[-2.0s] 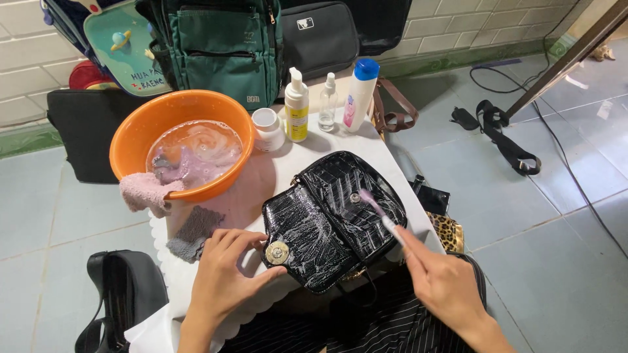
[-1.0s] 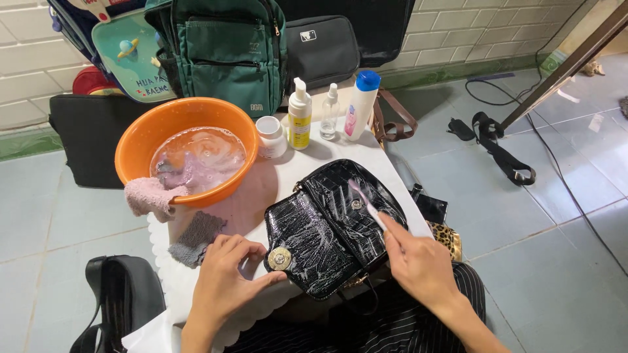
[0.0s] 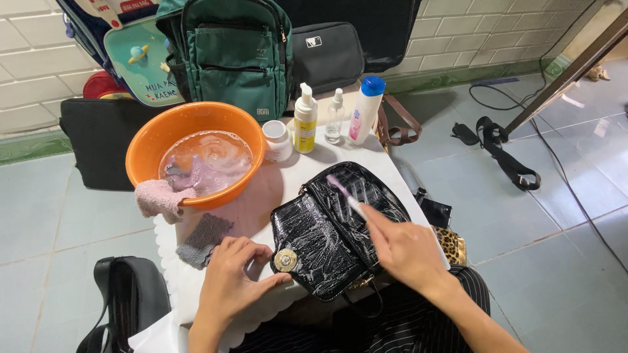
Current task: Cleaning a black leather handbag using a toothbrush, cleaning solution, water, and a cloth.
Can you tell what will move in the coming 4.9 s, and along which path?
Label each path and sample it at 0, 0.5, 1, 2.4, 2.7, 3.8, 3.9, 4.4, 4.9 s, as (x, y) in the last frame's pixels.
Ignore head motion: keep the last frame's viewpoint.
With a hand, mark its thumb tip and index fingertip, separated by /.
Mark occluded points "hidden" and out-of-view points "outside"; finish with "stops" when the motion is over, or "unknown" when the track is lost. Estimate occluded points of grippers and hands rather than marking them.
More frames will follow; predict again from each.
black quilted leather handbag: (338, 229) (342, 226) (344, 228) (320, 231) (333, 218) (334, 215) stops
pink and white toothbrush: (352, 201) (328, 254) (329, 265) (353, 240) (349, 244) (342, 262) (352, 239) (342, 259) (348, 268)
left hand: (290, 277)/(268, 262) (290, 276)/(268, 261) (292, 277)/(269, 263) (299, 280)/(287, 258) (300, 261)/(297, 241) (307, 258)/(301, 240) stops
right hand: (378, 220)/(370, 194) (362, 276)/(348, 248) (366, 286)/(348, 260) (376, 273)/(364, 259) (375, 270)/(363, 252) (375, 275)/(363, 256) (381, 261)/(371, 243) (381, 275)/(366, 258) (383, 283)/(368, 265)

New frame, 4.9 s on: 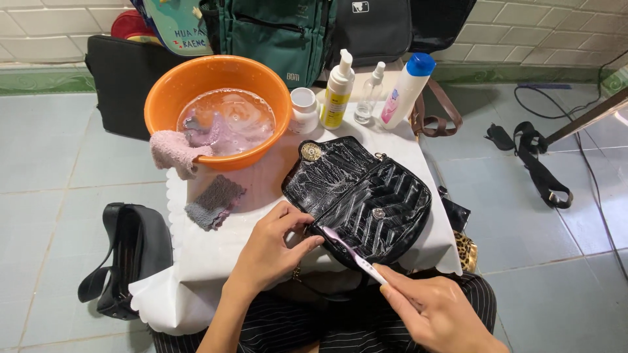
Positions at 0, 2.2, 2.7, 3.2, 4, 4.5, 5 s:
black quilted leather handbag: (356, 200) (377, 206) (377, 206) (365, 206) (360, 203) stops
pink and white toothbrush: (360, 260) (386, 263) (397, 262) (393, 272) (412, 192) (425, 197) (405, 217)
right hand: (396, 281)/(382, 260) (422, 287)/(407, 265) (433, 290)/(417, 265) (425, 295)/(409, 273) (427, 224)/(418, 204) (435, 234)/(426, 214) (431, 248)/(420, 225)

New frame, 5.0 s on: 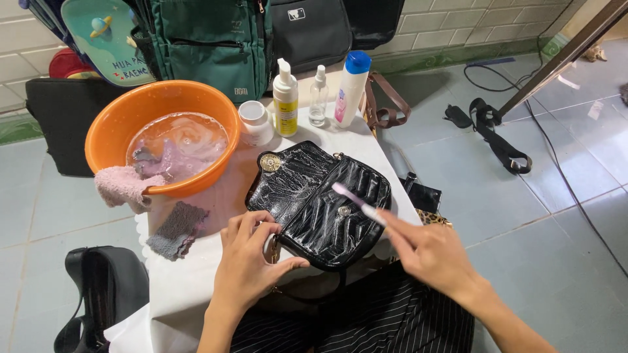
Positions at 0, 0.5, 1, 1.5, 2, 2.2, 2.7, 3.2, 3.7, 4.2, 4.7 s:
pink and white toothbrush: (366, 208) (367, 234) (376, 229) (399, 215) (397, 240) (376, 269) (385, 242) (372, 244) (333, 265) (334, 264) (342, 254)
right hand: (394, 233)/(381, 213) (404, 254)/(387, 228) (410, 248)/(394, 222) (424, 249)/(412, 222) (425, 272)/(407, 248) (412, 292)/(392, 263) (412, 280)/(395, 250) (395, 288)/(378, 259) (367, 295)/(348, 271) (363, 287)/(346, 271) (370, 280)/(354, 257)

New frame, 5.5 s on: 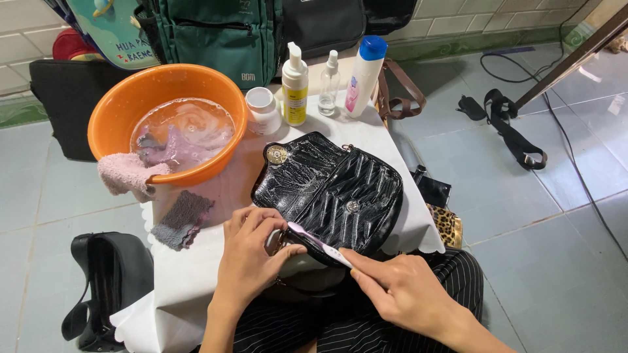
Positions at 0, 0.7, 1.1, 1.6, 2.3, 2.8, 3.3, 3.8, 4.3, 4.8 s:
pink and white toothbrush: (329, 250) (349, 256) (352, 243) (364, 234) (341, 238) (352, 217) (374, 179) (388, 182) (366, 221) (366, 205)
right hand: (362, 274)/(348, 255) (388, 283)/(373, 258) (383, 270)/(370, 247) (391, 265)/(377, 241) (377, 255)/(360, 237) (386, 233)/(370, 209) (395, 210)/(385, 189) (407, 218)/(392, 199) (398, 241)/(380, 221) (396, 229)/(380, 206)

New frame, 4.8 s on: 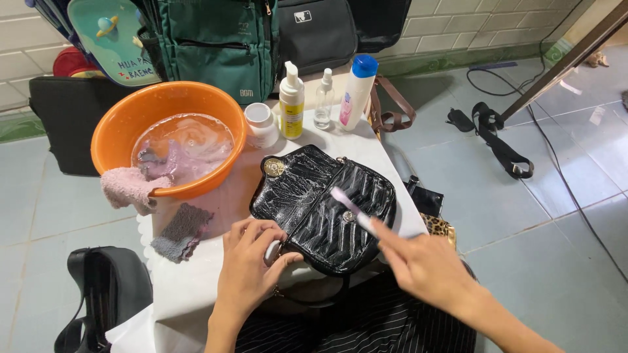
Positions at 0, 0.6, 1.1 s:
pink and white toothbrush: (361, 218) (375, 233) (381, 222)
right hand: (391, 241)/(374, 219) (408, 255)/(392, 229) (407, 249)/(393, 222)

